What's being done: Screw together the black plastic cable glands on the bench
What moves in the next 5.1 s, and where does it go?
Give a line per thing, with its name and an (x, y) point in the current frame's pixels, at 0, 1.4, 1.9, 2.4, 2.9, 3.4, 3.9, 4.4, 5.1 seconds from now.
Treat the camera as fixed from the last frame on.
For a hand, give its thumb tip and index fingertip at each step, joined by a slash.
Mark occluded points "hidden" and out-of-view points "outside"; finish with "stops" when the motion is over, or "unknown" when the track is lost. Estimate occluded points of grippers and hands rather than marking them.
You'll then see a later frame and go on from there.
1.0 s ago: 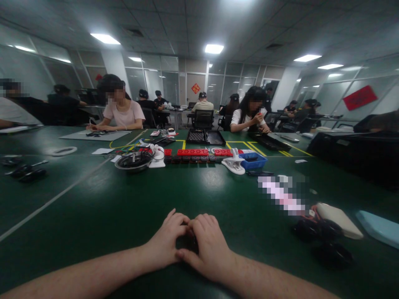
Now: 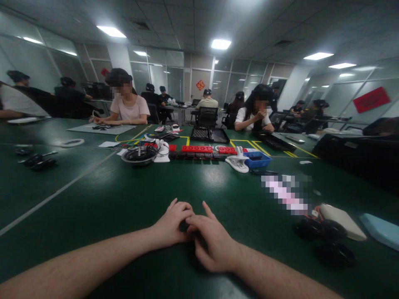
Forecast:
black plastic cable gland: (185, 226) (190, 224) (196, 221) (199, 219) (195, 219) (190, 222) (194, 219) (196, 220) (190, 222)
right hand: (264, 244)/(246, 225) (262, 233)/(251, 224) (293, 186)/(287, 178) (312, 175)/(316, 170) (245, 232)/(255, 218) (261, 236)/(246, 229) (266, 244)/(245, 240) (248, 233)/(259, 218) (260, 237)/(251, 229)

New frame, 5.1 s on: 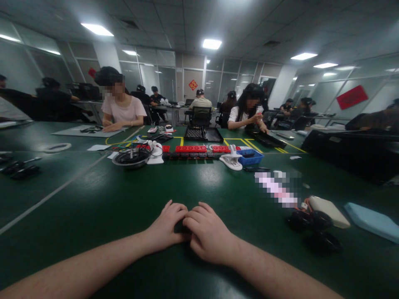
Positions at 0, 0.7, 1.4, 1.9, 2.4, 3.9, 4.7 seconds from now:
right hand: (255, 236)/(246, 230) (253, 242)/(246, 233) (244, 233)/(256, 216) (251, 232)/(249, 216) (252, 236)/(239, 233) (252, 230)/(244, 221) (255, 221)/(256, 214)

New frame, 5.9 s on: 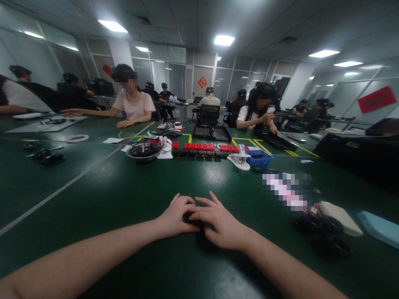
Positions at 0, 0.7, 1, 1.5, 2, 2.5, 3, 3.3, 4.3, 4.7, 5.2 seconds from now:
black plastic cable gland: (190, 218) (196, 218) (201, 214) (198, 215) (202, 213) (206, 211) (205, 212) (202, 214) (206, 212) (203, 213) (199, 214)
right hand: (273, 229)/(251, 221) (264, 210)/(263, 202) (256, 217)/(264, 208) (259, 221)/(254, 213) (269, 226)/(255, 237) (264, 217)/(258, 207) (257, 219)/(261, 215) (262, 220)/(253, 209) (257, 218)/(263, 205) (258, 219)/(261, 215) (267, 223)/(256, 219)

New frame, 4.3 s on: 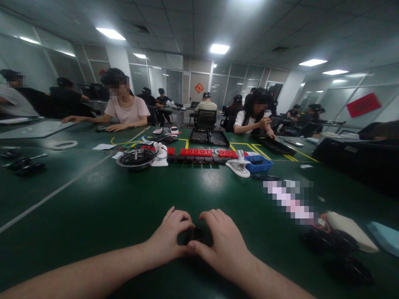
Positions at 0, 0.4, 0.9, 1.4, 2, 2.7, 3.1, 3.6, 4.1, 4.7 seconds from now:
black plastic cable gland: (193, 236) (190, 236) (184, 239) (184, 240) (189, 239) (186, 241) (186, 241) (191, 239) (188, 239) (183, 243)
right hand: (253, 242)/(260, 224) (255, 241)/(258, 236) (266, 247)/(252, 242) (268, 248)/(256, 255) (252, 241)/(262, 232) (265, 242)/(246, 239) (270, 242)/(246, 237) (249, 246)/(259, 218) (252, 247)/(255, 233) (266, 246)/(248, 243)

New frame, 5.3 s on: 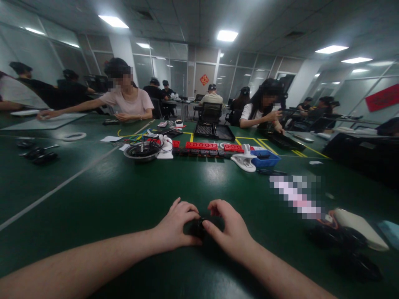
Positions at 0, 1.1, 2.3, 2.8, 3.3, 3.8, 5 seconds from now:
right hand: (268, 221)/(271, 211) (273, 229)/(254, 228) (260, 231)/(262, 222) (271, 234)/(252, 229) (269, 234)/(254, 221) (257, 233)/(268, 223) (278, 232)/(255, 227)

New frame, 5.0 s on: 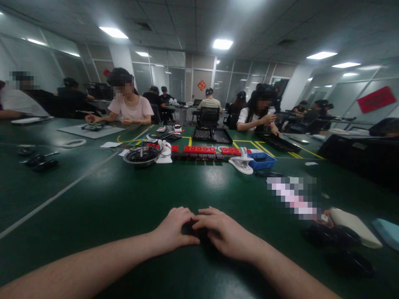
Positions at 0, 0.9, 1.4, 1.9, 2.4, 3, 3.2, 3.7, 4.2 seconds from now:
right hand: (276, 233)/(253, 229) (258, 232)/(265, 226) (267, 234)/(252, 226) (273, 234)/(250, 228) (257, 235)/(263, 213) (259, 236)/(260, 224) (263, 238)/(255, 223) (273, 236)/(251, 231) (263, 224)/(267, 210)

